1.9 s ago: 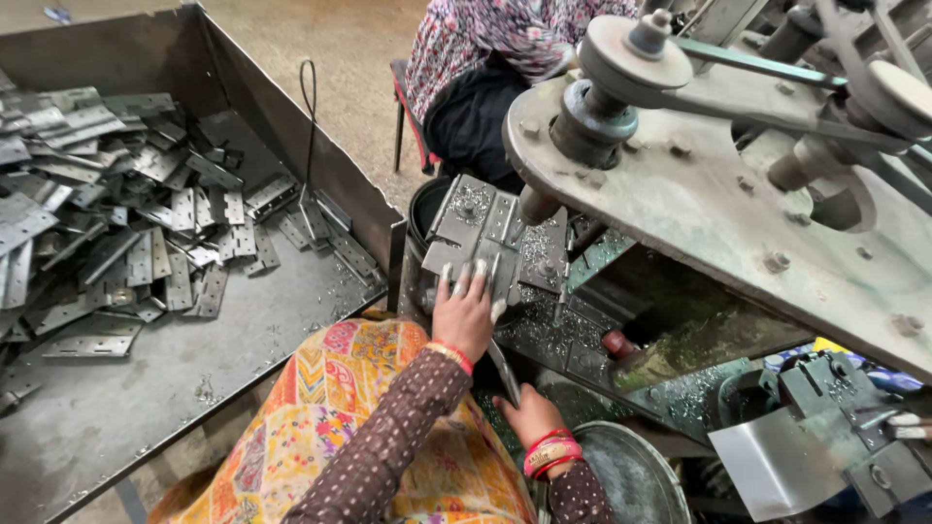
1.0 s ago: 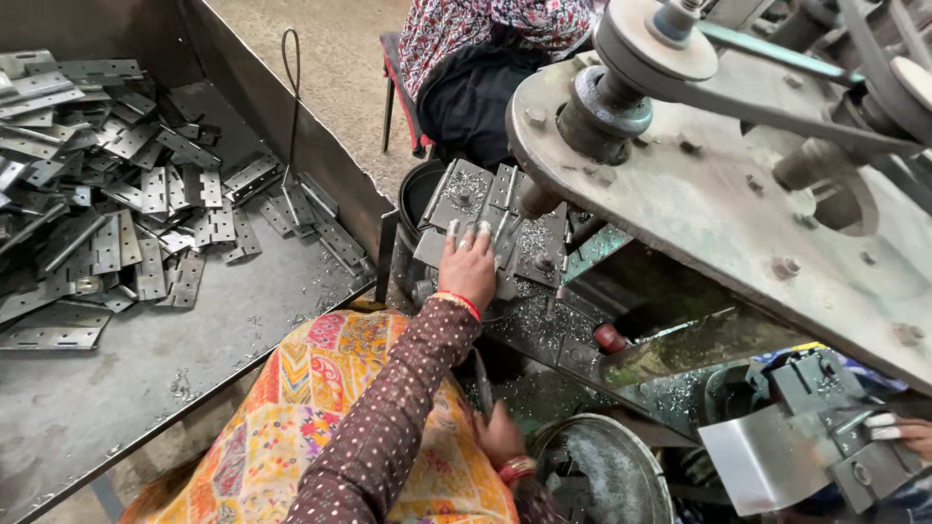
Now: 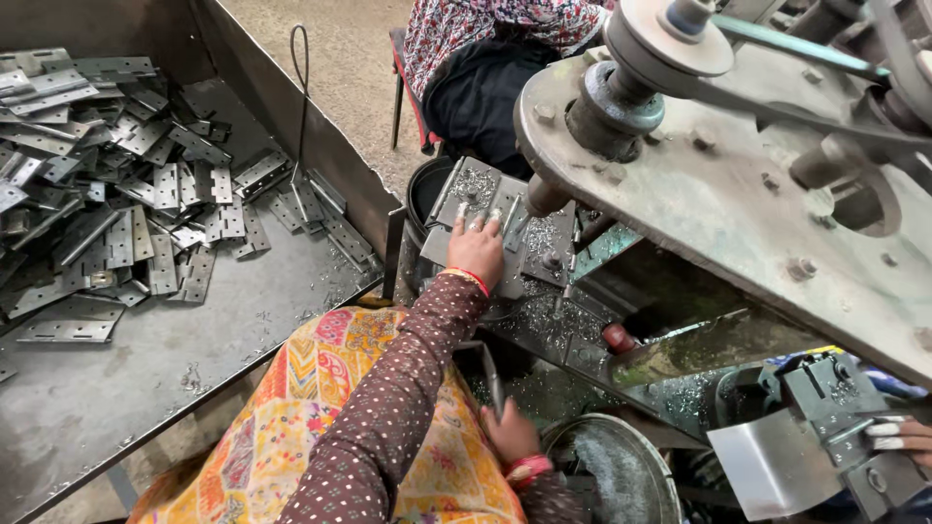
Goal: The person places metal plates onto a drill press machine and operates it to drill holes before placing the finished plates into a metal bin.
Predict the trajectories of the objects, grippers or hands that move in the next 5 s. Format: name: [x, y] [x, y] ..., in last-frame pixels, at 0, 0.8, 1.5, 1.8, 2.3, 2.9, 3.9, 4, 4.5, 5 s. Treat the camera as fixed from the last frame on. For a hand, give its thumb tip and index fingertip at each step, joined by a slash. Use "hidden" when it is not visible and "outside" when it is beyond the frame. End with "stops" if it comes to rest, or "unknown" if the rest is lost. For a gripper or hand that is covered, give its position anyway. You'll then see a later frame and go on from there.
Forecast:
steel hinge plate: [505, 218] [503, 213] [500, 240] [491, 261] [498, 247] [499, 245] [505, 221] [504, 222] [512, 222] [522, 218]
left hand: [494, 247]/[497, 239] [495, 251]/[496, 244] [519, 273]/[516, 266] [494, 284]/[467, 258] [488, 275]/[488, 260] [488, 274]/[486, 257] [496, 253]/[494, 239] [490, 261]/[491, 254] [499, 266]/[501, 252] [384, 307]/[368, 286]
right hand: [483, 408]/[504, 409] [485, 412]/[499, 413] [492, 402]/[510, 406] [491, 404]/[514, 407] [482, 405]/[498, 408] [478, 407]/[496, 404] [480, 413]/[498, 406] [484, 409]/[497, 401] [489, 414]/[508, 411] [416, 359]/[419, 328]

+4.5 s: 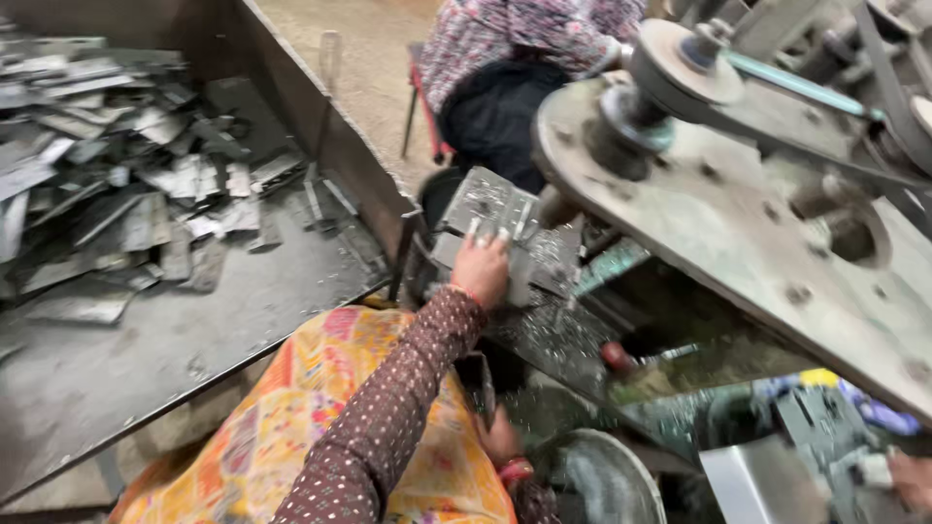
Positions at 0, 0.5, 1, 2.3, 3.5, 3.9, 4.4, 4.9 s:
long metal tongs: [323, 128] [323, 128] [323, 128] [326, 275] [297, 233] [258, 158] [209, 100] [256, 226]
left hand: [502, 266]/[505, 253] [389, 291]/[376, 269] [363, 284]/[365, 274] [330, 279]/[342, 263] [307, 274]/[278, 263] [250, 193]/[246, 173] [220, 116]/[212, 111] [232, 269]/[239, 245]
right hand: [473, 412]/[491, 411] [419, 338]/[427, 309] [320, 92]/[302, 57] [346, 302]/[379, 325] [386, 144]/[411, 154] [388, 148]/[412, 160] stops

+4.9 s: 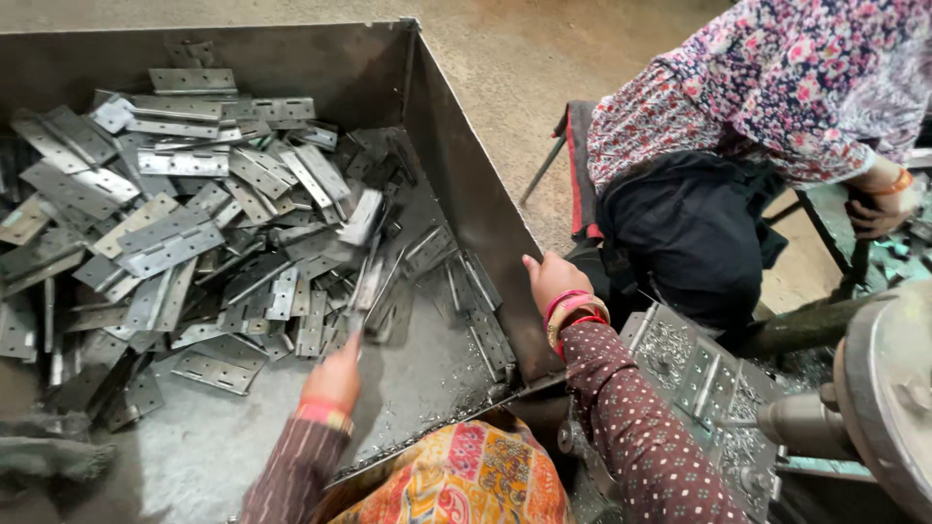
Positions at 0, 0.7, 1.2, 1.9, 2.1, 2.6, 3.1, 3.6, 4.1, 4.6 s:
long metal tongs: [367, 298] [343, 164] [340, 279] [368, 173] [351, 161] [332, 288] [334, 335] [355, 205] [313, 399] [366, 198]
left hand: [344, 365]/[353, 335] [350, 191]/[342, 181] [315, 363]/[324, 333] [356, 225]/[358, 188] [356, 182]/[354, 180] [312, 350]/[322, 311] [317, 405]/[323, 373] [350, 233]/[348, 221] [275, 480]/[286, 441] [362, 240]/[365, 220]

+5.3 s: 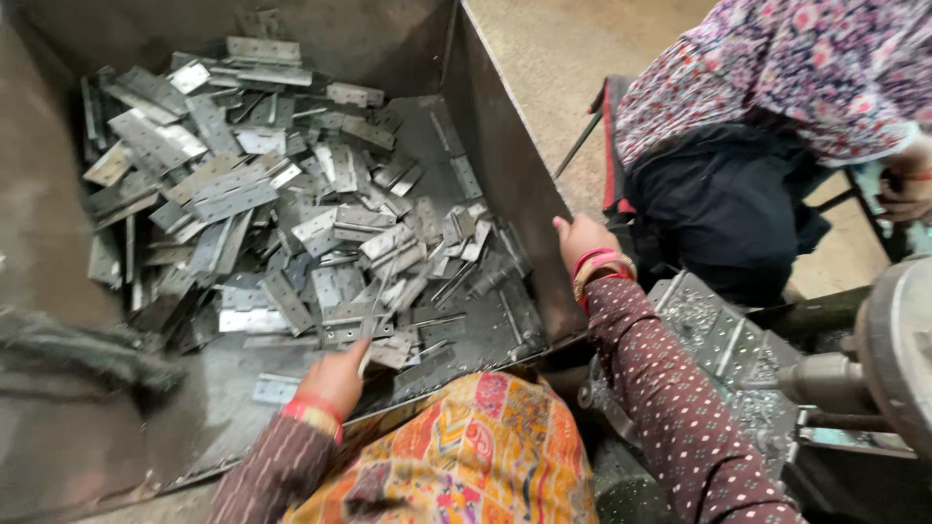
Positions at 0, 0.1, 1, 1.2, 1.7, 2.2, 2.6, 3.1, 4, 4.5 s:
long metal tongs: [373, 313] [366, 346] [364, 199] [364, 248] [372, 352] [380, 190] [376, 238] [366, 345] [482, 295] [530, 359]
left hand: [348, 371]/[368, 339] [326, 423]/[346, 387] [349, 224]/[355, 213] [337, 293]/[354, 268] [337, 425]/[351, 382] [352, 247]/[365, 217] [363, 272]/[363, 254] [364, 402]/[361, 371] [468, 309]/[480, 294] [531, 369]/[532, 356]

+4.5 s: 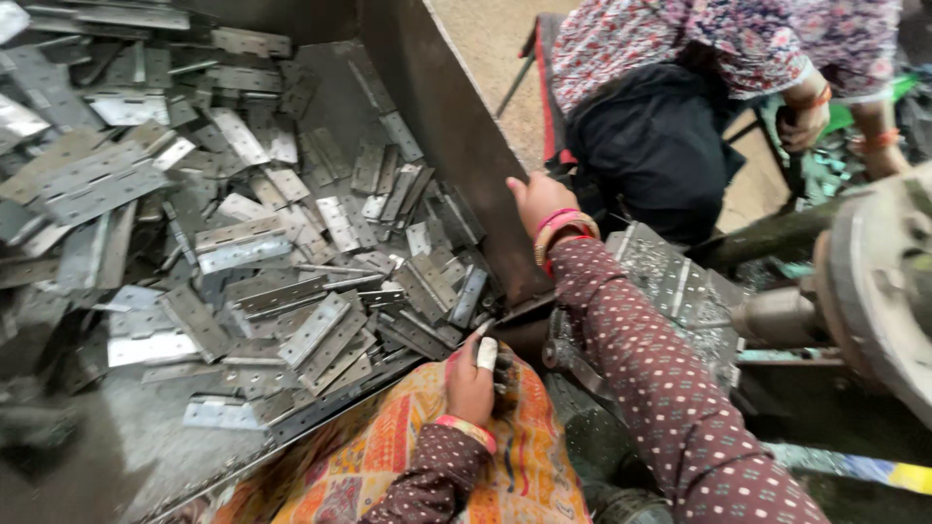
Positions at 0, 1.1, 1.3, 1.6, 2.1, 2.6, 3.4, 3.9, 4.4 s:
steel hinge plate: hidden hidden hidden hidden hidden [385, 332] [606, 319] [657, 333] [656, 326]
drill press lever handle: hidden [711, 463] [711, 463] [711, 463] [711, 463] [711, 463] [711, 463] [660, 392] [612, 407]
left hand: [488, 342]/[487, 328] [452, 345]/[453, 316] [390, 342]/[393, 311] [433, 298]/[439, 276] [399, 278]/[405, 260] [381, 341]/[370, 325] [576, 356]/[595, 320] [635, 363]/[634, 341] [638, 344]/[636, 327]
right hand: [511, 180]/[533, 190] [484, 432]/[485, 401] outside/[522, 516] [512, 505]/[511, 497] [516, 488]/[518, 483] [513, 493]/[513, 484] outside/[564, 521] [656, 421]/[685, 397] [614, 448]/[633, 446]

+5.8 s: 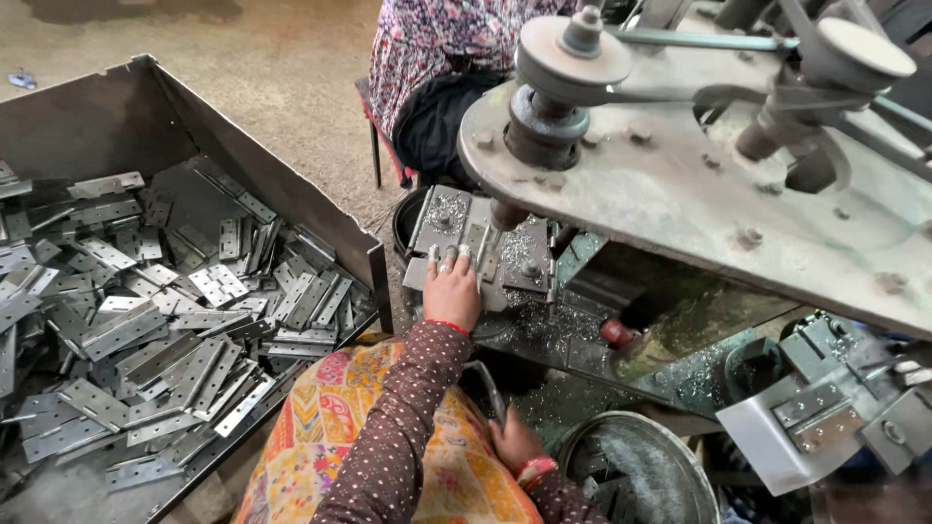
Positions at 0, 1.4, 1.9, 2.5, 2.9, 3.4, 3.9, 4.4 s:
steel hinge plate: [482, 250] [477, 298] [472, 270] [476, 278] [478, 260] [476, 255] stops
left hand: [469, 283]/[469, 274] [474, 329]/[472, 310] [493, 290]/[490, 277] [471, 299]/[463, 274] [471, 280]/[466, 258] [470, 282]/[461, 268] stops
right hand: [488, 425]/[509, 408] [495, 410]/[518, 408] [495, 412]/[516, 410] [497, 408]/[520, 406] [491, 422]/[511, 408] stops

